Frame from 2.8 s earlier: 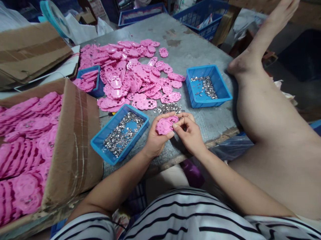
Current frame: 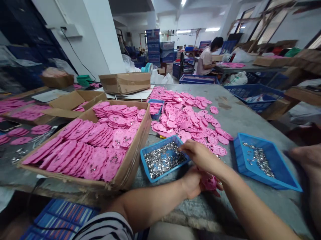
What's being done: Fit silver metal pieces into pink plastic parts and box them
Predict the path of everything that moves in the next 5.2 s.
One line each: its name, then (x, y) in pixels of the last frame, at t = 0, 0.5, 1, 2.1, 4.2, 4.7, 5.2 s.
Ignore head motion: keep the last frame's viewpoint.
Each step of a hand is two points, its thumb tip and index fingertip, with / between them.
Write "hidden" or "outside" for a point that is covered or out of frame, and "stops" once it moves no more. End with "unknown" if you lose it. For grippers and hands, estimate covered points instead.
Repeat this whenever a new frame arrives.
pink plastic part: (209, 182) (206, 170) (201, 170) (211, 172) hidden (218, 163) (217, 185)
left hand: (215, 172)/(215, 171) (224, 180)/(214, 168) (220, 181)/(208, 165) (205, 162)/(218, 160) unknown
right hand: (183, 149)/(178, 153) (215, 174)/(218, 174) (210, 172)/(215, 180) (220, 178)/(220, 183) (173, 154)/(169, 157) (174, 152)/(171, 156) (189, 150)/(190, 152)

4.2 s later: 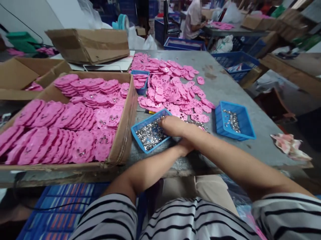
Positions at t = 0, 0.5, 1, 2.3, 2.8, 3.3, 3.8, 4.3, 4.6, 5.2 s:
pink plastic part: hidden (204, 128) (202, 145) (193, 147) (195, 145) (200, 144) (202, 144) (201, 143) (199, 143) (197, 145)
right hand: (165, 127)/(161, 129) (166, 125)/(163, 129) (181, 121)/(182, 123) (210, 152)/(205, 151) (207, 149)/(208, 152) (207, 146)/(209, 150) (211, 146)/(210, 151) (209, 147)/(210, 151) (205, 147)/(207, 152) (222, 132)/(223, 128)

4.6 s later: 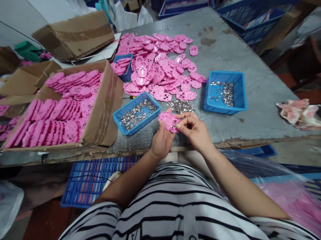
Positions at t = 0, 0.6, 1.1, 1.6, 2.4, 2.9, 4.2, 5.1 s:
pink plastic part: (169, 121) (168, 123) (167, 124) (167, 128) (167, 130) (166, 130) (167, 127) (167, 124)
blue plastic tray with metal pieces: (226, 92) (225, 91) (225, 95) (221, 103) stops
left hand: (160, 116)/(168, 107) (173, 129)/(170, 111) (176, 129)/(170, 120) (170, 131)/(168, 122) (171, 132)/(168, 124) (170, 133)/(169, 124) (179, 129)/(171, 126) (174, 128)/(169, 120)
right hand: (175, 124)/(179, 129) (201, 108)/(203, 103) (206, 112)/(207, 109) (208, 117)/(207, 116) (211, 102)/(207, 101) (200, 105)/(207, 107) (178, 126)/(177, 132) (178, 123)/(180, 129)

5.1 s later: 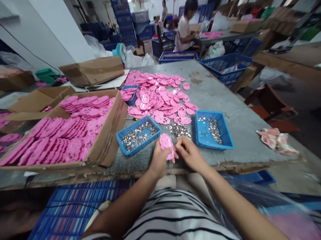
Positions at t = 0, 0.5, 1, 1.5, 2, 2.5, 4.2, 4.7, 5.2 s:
pink plastic part: (167, 146) (170, 145) (172, 146) (172, 147) (172, 146) (169, 146) (39, 119) (55, 121) hidden
left hand: (173, 149)/(168, 141) (169, 146)/(173, 137) (173, 147)/(176, 138) (175, 149)/(178, 141) (180, 152)/(175, 142) (174, 152)/(172, 142) (47, 119)/(35, 118) (56, 122)/(52, 123) (56, 124)/(50, 124)
right hand: (177, 145)/(179, 151) (176, 144)/(177, 149) (174, 145)/(176, 149) (176, 147)/(177, 150) (175, 147)/(175, 151) (183, 141)/(184, 145) unknown

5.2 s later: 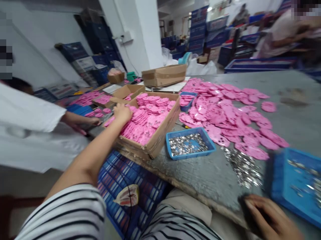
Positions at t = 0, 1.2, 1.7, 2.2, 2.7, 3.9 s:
pink plastic part: hidden (220, 142) (218, 137) (248, 193) (229, 180) (222, 175)
left hand: (133, 111)/(129, 110) (213, 144)/(217, 139) (212, 142)/(215, 132) (247, 193)/(243, 187) (236, 176)/(230, 173) (239, 181)/(228, 176)
right hand: (245, 205)/(242, 205) (247, 201)/(243, 206) (265, 202)/(261, 195) (261, 204)/(256, 187) (249, 188)/(242, 186) (256, 187)/(263, 193)

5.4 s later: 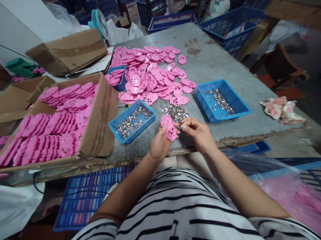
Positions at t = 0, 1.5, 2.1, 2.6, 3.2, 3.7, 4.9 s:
left hand: (169, 123)/(173, 122) (177, 139)/(169, 122) (176, 139)/(169, 122) (177, 139)/(171, 122) stops
right hand: (179, 125)/(182, 129) (174, 129)/(177, 133) (174, 129)/(178, 133) (174, 128)/(178, 133) (175, 128)/(178, 132) stops

